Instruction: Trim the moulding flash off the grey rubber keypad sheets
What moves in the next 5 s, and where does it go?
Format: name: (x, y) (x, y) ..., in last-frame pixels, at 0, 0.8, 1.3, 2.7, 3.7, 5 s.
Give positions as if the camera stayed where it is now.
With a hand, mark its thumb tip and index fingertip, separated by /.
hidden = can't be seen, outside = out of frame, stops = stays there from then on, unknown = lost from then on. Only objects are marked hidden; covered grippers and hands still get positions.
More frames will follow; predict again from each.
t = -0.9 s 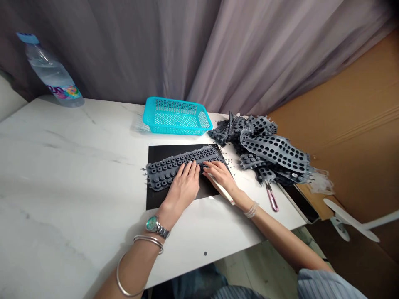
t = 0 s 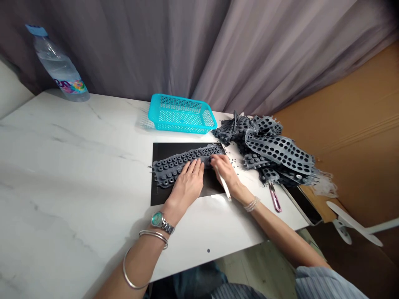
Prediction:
grey rubber keypad sheet: (189, 164) (190, 165) (190, 165) (191, 166) (190, 165) (210, 159)
slim white trimming tool: (223, 183) (226, 193) (223, 194) (222, 193) (260, 175) (259, 155)
left hand: (201, 177)/(204, 163) (200, 178)/(205, 164) (200, 178)/(205, 164) (200, 179)/(207, 167) (208, 177)/(210, 168) (185, 147)/(199, 154)
right hand: (217, 163)/(213, 164) (211, 177)/(207, 174) (212, 176)/(208, 176) (215, 173)/(210, 172) (250, 165)/(244, 167) (229, 136)/(237, 145)

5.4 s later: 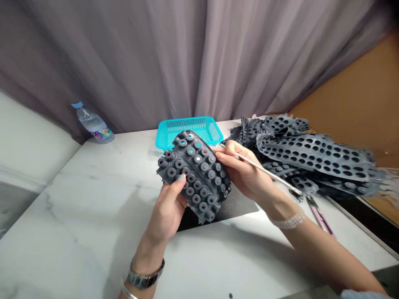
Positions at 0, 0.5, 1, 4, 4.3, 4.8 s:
grey rubber keypad sheet: (196, 175) (190, 175) (198, 174) (201, 192) (204, 192) (201, 192)
slim white trimming tool: (262, 169) (255, 179) (276, 180) hidden (233, 205) (228, 210)
left hand: (182, 171)/(193, 161) (168, 169)/(182, 160) (168, 174)/(172, 156) (197, 202)/(203, 197) (202, 200)/(204, 185) (202, 200)/(203, 186)
right hand: (217, 153)/(235, 159) (222, 183)/(235, 177) (237, 178)/(253, 172) unknown

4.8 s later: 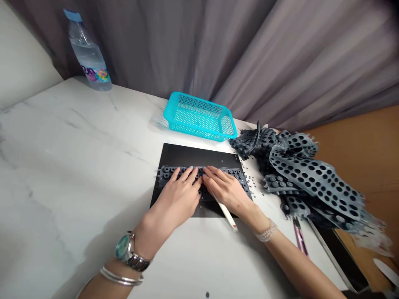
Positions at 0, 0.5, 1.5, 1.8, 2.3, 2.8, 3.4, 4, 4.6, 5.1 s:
slim white trimming tool: (224, 208) (239, 182) (226, 219) (225, 217) (226, 219) (223, 218) (238, 214) (233, 219) (227, 215) (236, 205)
left hand: (200, 191)/(203, 177) (198, 190)/(203, 176) (194, 199)/(201, 180) stops
right hand: (208, 183)/(203, 179) (228, 167)/(223, 163) (209, 192)/(202, 185) (208, 191)/(202, 187) (207, 191)/(202, 186) (205, 192)/(201, 186) (218, 187)/(216, 181) (211, 192)/(209, 186) (211, 189)/(206, 183) (217, 183)/(215, 177)

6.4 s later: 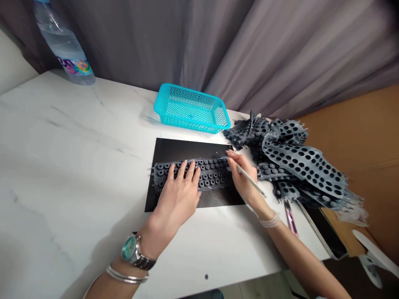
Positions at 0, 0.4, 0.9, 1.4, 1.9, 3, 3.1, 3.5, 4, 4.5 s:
slim white trimming tool: (248, 177) (232, 190) (225, 191) (251, 180) (238, 194) (226, 198) (237, 191) (233, 200) (227, 200) (231, 201)
right hand: (228, 160)/(226, 154) (209, 173)/(206, 167) (207, 174)/(204, 169) (235, 163)/(232, 154) (218, 174)/(214, 167) (215, 175)/(208, 171) (223, 169)/(218, 164) (213, 179)/(209, 174) stops

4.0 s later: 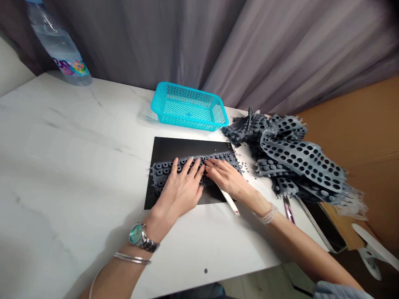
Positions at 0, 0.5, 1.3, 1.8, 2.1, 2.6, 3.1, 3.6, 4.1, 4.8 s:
grey rubber keypad sheet: (194, 172) (195, 171) (194, 171) (193, 170) (193, 171) (193, 171) (193, 170) (189, 178) stops
slim white trimming tool: (226, 196) (230, 198) (227, 192) (239, 191) (235, 192) (230, 191) (242, 189) (235, 201) (233, 199) (237, 195)
left hand: (203, 183)/(205, 165) (202, 183)/(205, 165) (202, 183)/(204, 165) (205, 183)/(207, 165) (207, 181)/(209, 164) (207, 181)/(208, 163) (203, 182)/(207, 168) (202, 188)/(207, 169) (201, 192)/(206, 173) (201, 191)/(207, 173)
right hand: (210, 174)/(204, 171) (211, 177)/(207, 171) (216, 168)/(213, 164) (218, 171)/(216, 166) (214, 172)/(212, 168) (212, 172)/(208, 168) (223, 171)/(221, 166) (212, 180)/(208, 174) (212, 181)/(206, 176) (215, 174)/(212, 168)

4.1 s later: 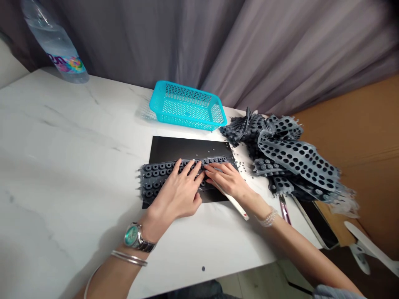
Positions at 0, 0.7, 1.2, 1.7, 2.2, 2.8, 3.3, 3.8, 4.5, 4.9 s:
slim white trimming tool: (231, 199) (234, 194) (226, 194) (243, 182) (232, 190) (245, 172) (236, 198) (230, 197) (238, 194) (233, 194)
left hand: (199, 191)/(204, 172) (199, 191)/(205, 172) (199, 191)/(203, 174) (199, 191)/(206, 172) (200, 190)/(205, 172) (199, 190)/(206, 172) (199, 190)/(206, 172) (199, 190)/(206, 171) (209, 190)/(212, 170) (207, 190)/(210, 173)
right hand: (210, 180)/(205, 175) (213, 173)/(210, 167) (206, 174)/(202, 169) (223, 162)/(220, 156) (211, 172)/(209, 168) (232, 159)/(229, 153) (213, 178)/(210, 174) (217, 173)/(212, 168) (215, 175)/(212, 170) (214, 175)/(210, 170)

